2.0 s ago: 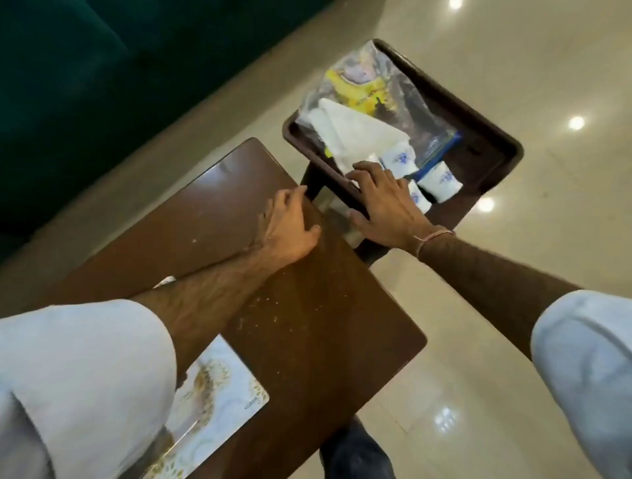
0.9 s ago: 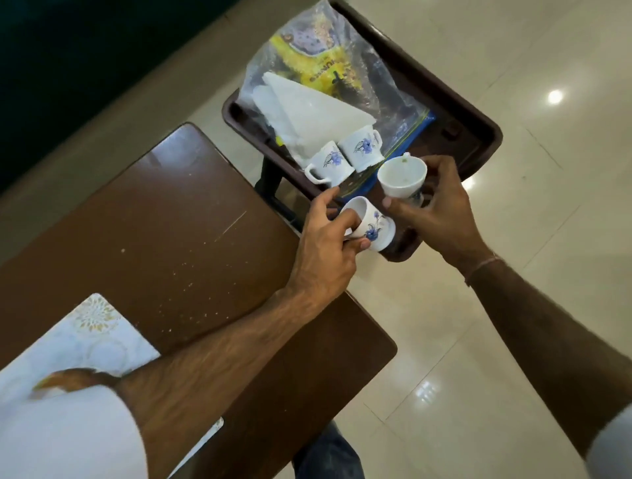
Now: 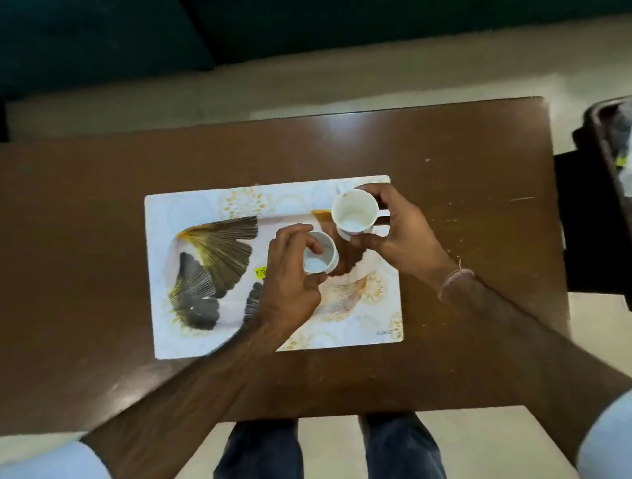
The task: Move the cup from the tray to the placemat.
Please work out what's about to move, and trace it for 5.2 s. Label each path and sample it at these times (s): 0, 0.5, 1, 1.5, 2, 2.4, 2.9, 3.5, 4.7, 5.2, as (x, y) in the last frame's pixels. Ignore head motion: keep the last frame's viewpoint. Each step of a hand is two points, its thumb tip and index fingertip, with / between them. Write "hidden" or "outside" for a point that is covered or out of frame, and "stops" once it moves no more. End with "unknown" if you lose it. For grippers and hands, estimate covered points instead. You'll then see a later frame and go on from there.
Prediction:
white cup with blue flower print: (319, 253) (250, 293) hidden hidden hidden hidden (241, 294) stops
white cup with blue flower print: (354, 212) (242, 245) (244, 253) (244, 253) (244, 253) (244, 253) (244, 253) (244, 253) (244, 252) (238, 255)
white cup with blue flower print: outside outside outside outside outside outside (530, 206) (284, 305) (275, 295) (272, 293)
white cup with blue flower print: outside outside outside outside outside outside (581, 204) (316, 249) (290, 250) (281, 250)
left hand: (321, 278)/(318, 250) (242, 321)/(251, 292) (268, 318)/(284, 286) (481, 238)/(494, 217) outside outside (544, 235)/(527, 173) (315, 294)/(267, 291) (243, 287)/(251, 260) (250, 284)/(244, 251)
right hand: (350, 238)/(359, 194) (261, 264)/(243, 227) (277, 259)/(262, 211) (520, 211)/(518, 173) outside outside (566, 215)/(605, 184) (296, 269)/(318, 225) (290, 286)/(283, 263) (282, 280)/(282, 249)

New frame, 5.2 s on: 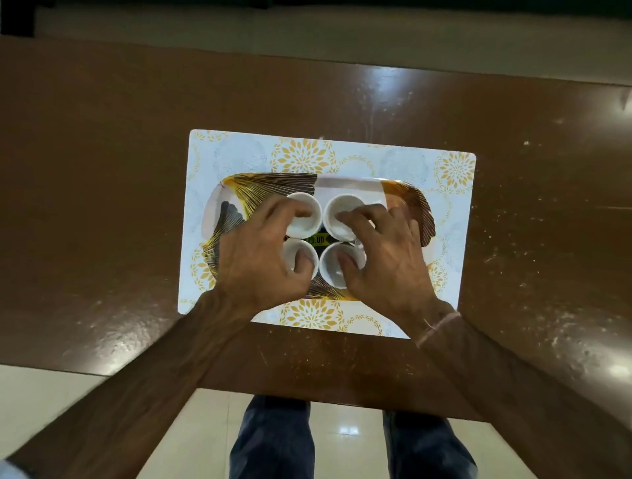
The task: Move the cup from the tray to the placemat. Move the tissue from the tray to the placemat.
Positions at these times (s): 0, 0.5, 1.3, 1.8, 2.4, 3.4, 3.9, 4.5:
folded white tissue: outside outside outside outside outside outside (594, 294) (408, 288)
left hand: (309, 250)/(308, 210) (521, 198)/(517, 165) outside outside outside outside (576, 277)/(552, 278) (374, 294)/(364, 294)
right hand: (342, 252)/(346, 218) (537, 208)/(551, 182) outside outside outside outside (627, 271)/(627, 269) (414, 256)/(425, 238)

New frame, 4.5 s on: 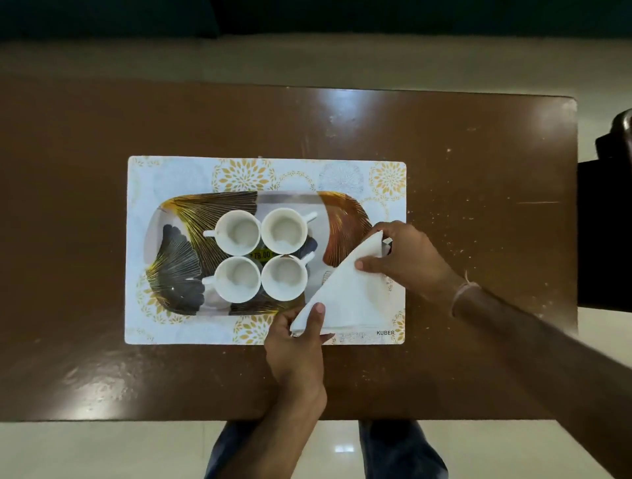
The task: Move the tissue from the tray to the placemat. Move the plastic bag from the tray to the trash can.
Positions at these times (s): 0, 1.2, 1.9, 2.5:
folded white tissue: (351, 294) (339, 288) hidden hidden
left hand: (320, 303)/(310, 304) (407, 298)/(389, 261) outside outside
right hand: (354, 263)/(364, 245) (401, 247)/(394, 220) outside outside

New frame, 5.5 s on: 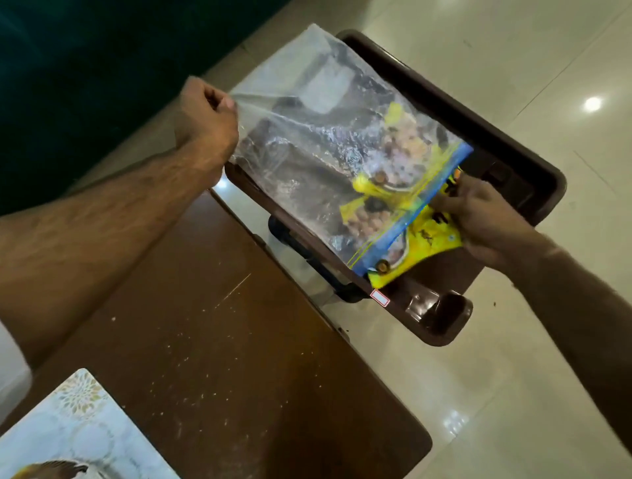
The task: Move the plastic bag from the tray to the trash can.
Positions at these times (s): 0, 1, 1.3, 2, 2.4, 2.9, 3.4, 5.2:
clear plastic zip bag with blue seal: (341, 148) (243, 119) (237, 100) hidden hidden hidden hidden outside
yellow Zoff soya chunks packet: (407, 163) (405, 188) stops
left hand: (224, 97)/(218, 92) (144, 31)/(177, 10) (70, 54)/(185, 107) unknown
right hand: (421, 197)/(411, 182) (322, 46)/(327, 41) (296, 88)/(290, 69) unknown

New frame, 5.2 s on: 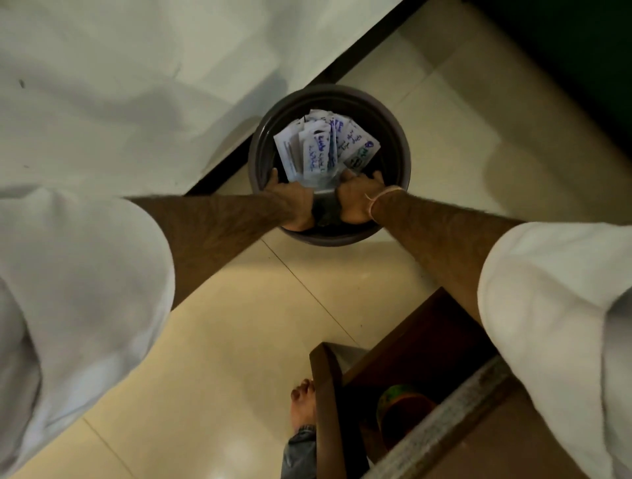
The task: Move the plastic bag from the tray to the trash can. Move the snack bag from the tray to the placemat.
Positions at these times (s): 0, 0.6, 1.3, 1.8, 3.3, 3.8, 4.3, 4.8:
clear plastic zip bag with blue seal: (324, 196) (336, 200) (336, 200) hidden hidden hidden hidden hidden
left hand: (306, 217)/(299, 215) (366, 118)/(346, 59) unknown
right hand: (333, 214)/(336, 193) (409, 143)/(407, 61) unknown

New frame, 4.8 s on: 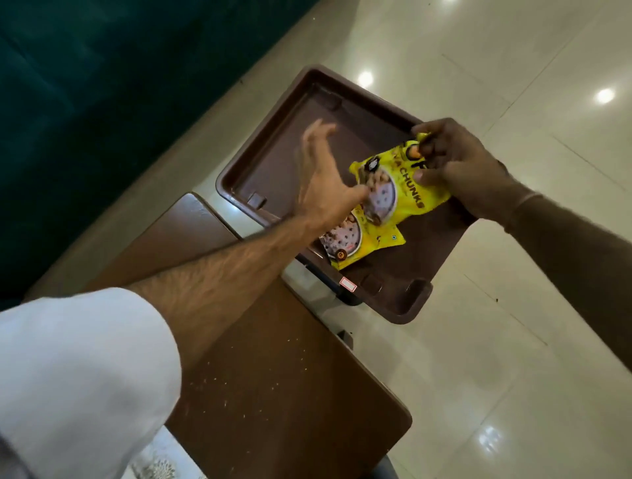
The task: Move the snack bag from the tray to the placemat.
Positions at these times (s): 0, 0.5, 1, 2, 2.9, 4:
folded white tissue: (175, 473) (175, 473) (175, 473) (175, 473) (175, 473) (197, 447)
yellow Zoff soya chunks packet: (400, 183) (407, 190) (443, 220) (76, 395) outside outside
yellow Zoff soya chunks packet: (357, 237) (357, 237) (357, 223) (44, 332) outside outside
left hand: (370, 186)/(337, 131) (406, 190)/(400, 177) (362, 236)/(341, 195) (65, 344)/(80, 319) outside outside
right hand: (414, 182)/(410, 138) (394, 203)/(381, 183) (428, 227)/(418, 216) (180, 341)/(176, 302) outside/(11, 460) outside

